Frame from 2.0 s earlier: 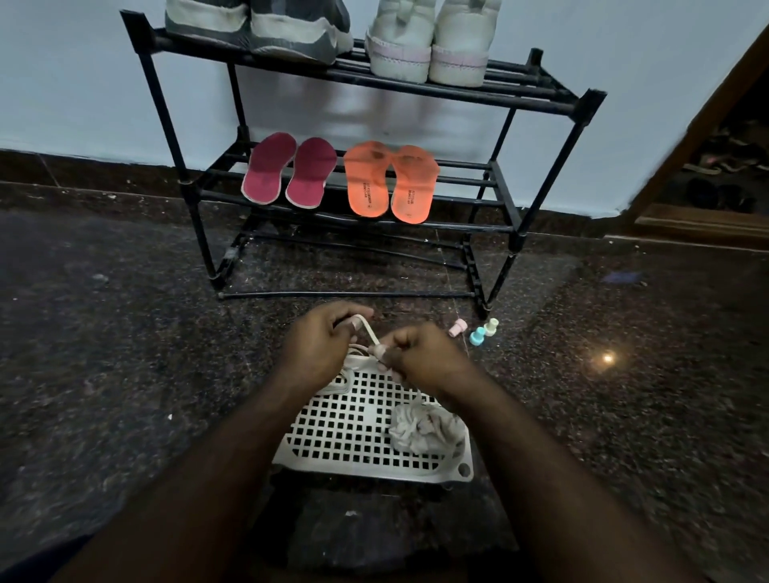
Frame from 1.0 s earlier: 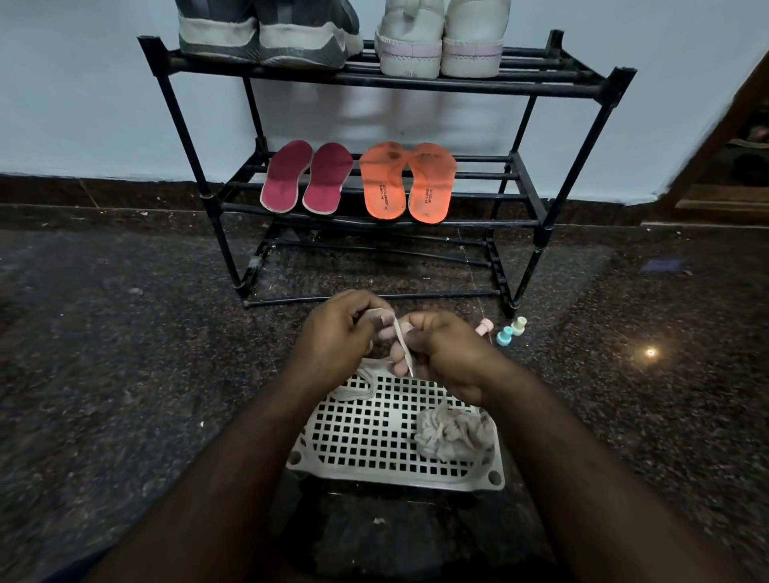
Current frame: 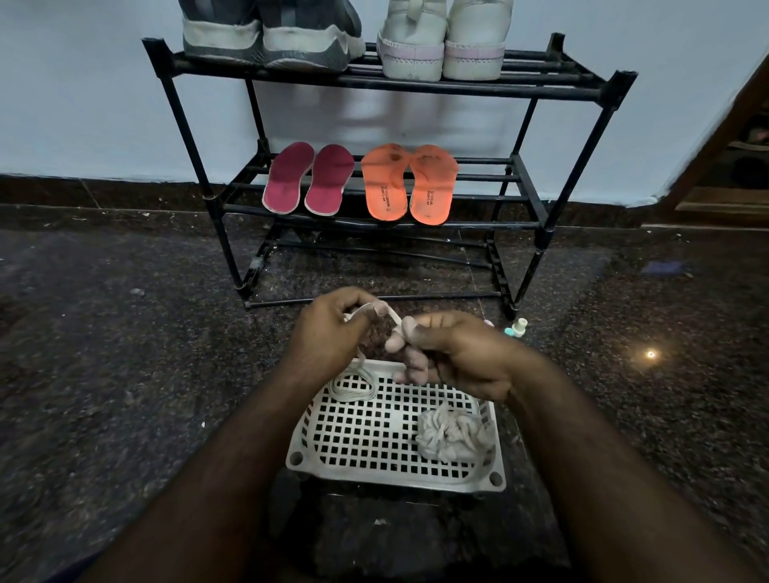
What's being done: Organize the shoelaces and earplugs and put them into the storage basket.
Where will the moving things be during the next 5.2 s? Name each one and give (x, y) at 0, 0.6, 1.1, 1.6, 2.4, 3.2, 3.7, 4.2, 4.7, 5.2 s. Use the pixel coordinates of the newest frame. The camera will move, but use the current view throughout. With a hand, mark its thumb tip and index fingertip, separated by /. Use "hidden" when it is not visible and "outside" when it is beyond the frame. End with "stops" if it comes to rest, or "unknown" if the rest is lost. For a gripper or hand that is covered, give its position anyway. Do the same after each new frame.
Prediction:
white shoelace: (392, 317) (435, 289) (415, 299) (426, 309) (423, 296) (407, 337) (409, 334) (411, 325) (396, 325) (389, 338)
left hand: (380, 303)/(385, 312) (380, 344)/(384, 311) (398, 327)/(419, 324) (413, 329)/(413, 335) (407, 326)/(413, 336) (390, 318)/(407, 311) (400, 327)/(412, 319) (386, 307)/(395, 298) (376, 309)/(385, 298) (381, 320)/(393, 310)
right hand: (402, 326)/(388, 347) (458, 258)/(444, 262) (430, 270)/(410, 274) (427, 290)/(417, 299) (426, 278)/(407, 271) (400, 323)/(380, 343) (406, 309)/(382, 337) (408, 298)/(393, 311) (405, 318)/(404, 305) (399, 333)/(397, 313)

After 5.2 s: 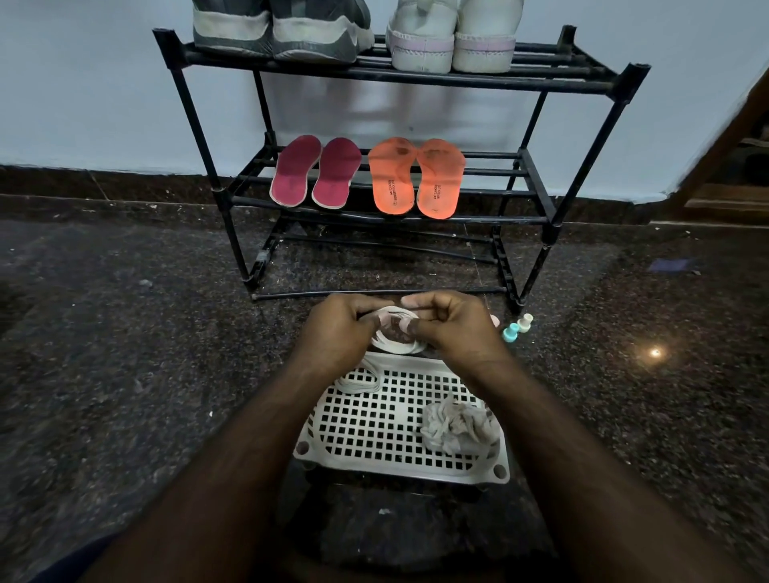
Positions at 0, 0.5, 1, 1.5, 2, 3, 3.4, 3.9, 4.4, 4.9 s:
white shoelace: (395, 331) (365, 396) (346, 426) (354, 417) (343, 433) (338, 436) (338, 437) (349, 438) stops
pink earplug: (495, 321) (495, 321) (495, 321) (495, 321) (495, 321) (495, 321) (495, 321) (495, 321) (495, 321) (476, 335)
teal earplug: (511, 332) (511, 332) (511, 332) (511, 332) (511, 332) (511, 332) (511, 332) (511, 332) (513, 325) (461, 335)
left hand: (388, 313)/(400, 303) (355, 372)/(351, 381) (339, 394)/(348, 392) (324, 407)/(332, 418) (331, 399)/(331, 393) (322, 396)/(328, 389) (323, 390)/(329, 389) (389, 359)/(394, 358) (407, 347)/(415, 340) (400, 347)/(407, 343)
right hand: (405, 326)/(403, 306) (380, 392)/(376, 383) (363, 415)/(351, 408) (361, 407)/(359, 394) (354, 421)/(349, 416) (357, 432)/(338, 426) (358, 425)/(340, 419) (421, 350)/(412, 348) (497, 334)/(511, 314) (473, 338)/(473, 329)

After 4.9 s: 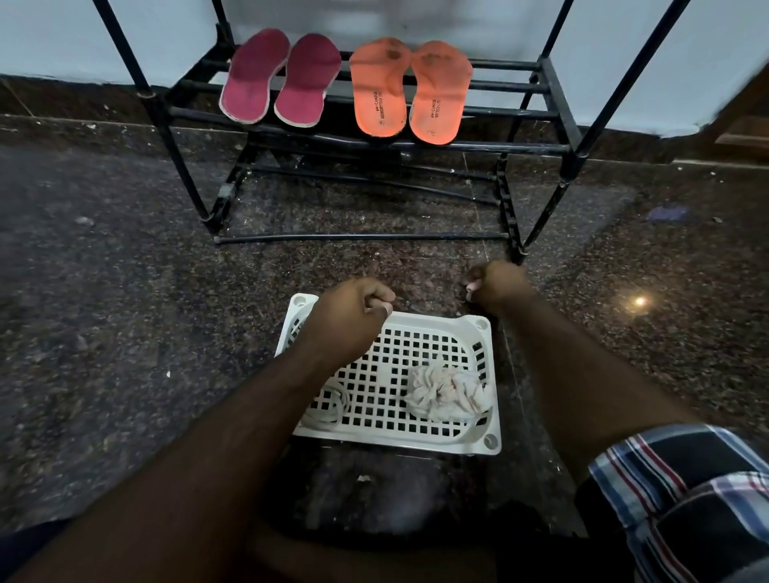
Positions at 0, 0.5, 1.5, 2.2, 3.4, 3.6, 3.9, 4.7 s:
pink earplug: (472, 287) (357, 282) (397, 330) stops
teal earplug: (462, 289) (360, 313) (331, 329) (341, 340) (414, 323) (439, 361) (438, 369) (432, 258)
pale yellow earplug: hidden hidden hidden (376, 304) (422, 333) stops
left hand: (385, 302)/(393, 297) (330, 250)/(391, 272) (353, 312)/(364, 291) (372, 286)/(374, 303) (371, 298)/(385, 291) (369, 302)/(382, 293) (363, 304)/(376, 290) (259, 363)/(260, 380)
right hand: (469, 291)/(469, 280) (351, 294)/(344, 273) (393, 331)/(395, 321) (379, 308)/(378, 293) (435, 301)/(432, 291) (452, 333)/(451, 322) (447, 338)/(444, 330) (500, 385)/(501, 376)

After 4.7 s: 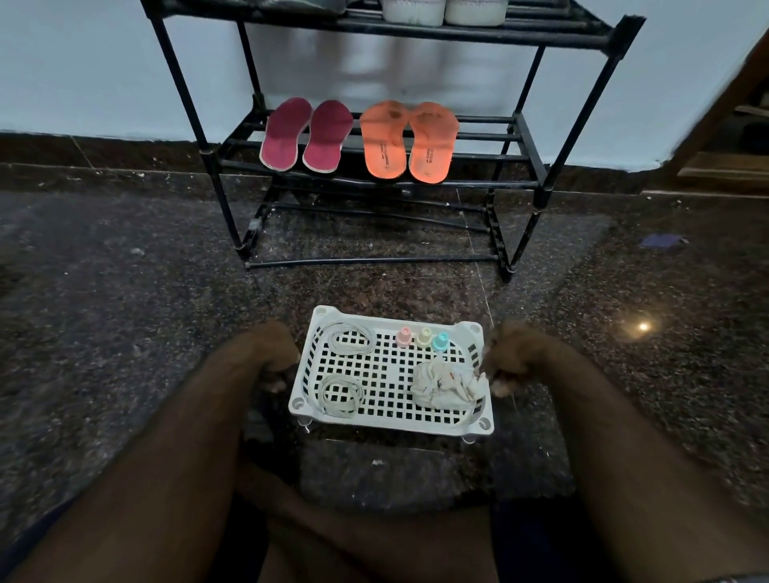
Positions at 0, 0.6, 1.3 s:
white plastic storage basket: (393, 374) (385, 319) (379, 291)
left hand: (289, 362)/(288, 377) (293, 317)/(304, 320) (290, 285)/(295, 283)
right hand: (491, 377)/(492, 371) (475, 315)/(467, 312) (464, 290)/(448, 281)

